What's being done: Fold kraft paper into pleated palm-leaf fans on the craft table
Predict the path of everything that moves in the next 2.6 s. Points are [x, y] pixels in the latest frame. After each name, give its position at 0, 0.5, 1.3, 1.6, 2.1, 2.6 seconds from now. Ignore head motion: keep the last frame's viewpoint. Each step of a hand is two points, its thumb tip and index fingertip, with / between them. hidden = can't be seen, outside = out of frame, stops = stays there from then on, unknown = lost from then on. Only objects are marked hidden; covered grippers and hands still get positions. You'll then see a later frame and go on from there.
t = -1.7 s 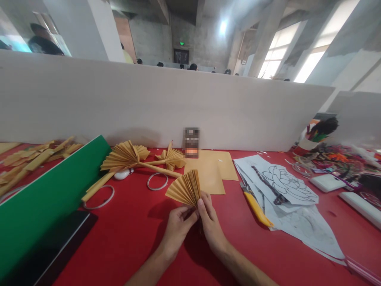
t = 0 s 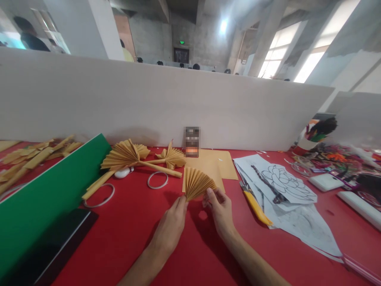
pleated kraft paper fan: [197, 184] [182, 183] [198, 189] [198, 193] [197, 198] [197, 202]
left hand: [188, 204]/[191, 203] [173, 194]/[178, 194] [182, 201]/[182, 205] [182, 202]/[181, 207] stops
right hand: [209, 189]/[208, 198] [196, 200]/[195, 206] [215, 190]/[211, 190] [215, 194]/[211, 195] [211, 199]/[204, 198] [209, 202]/[205, 205]

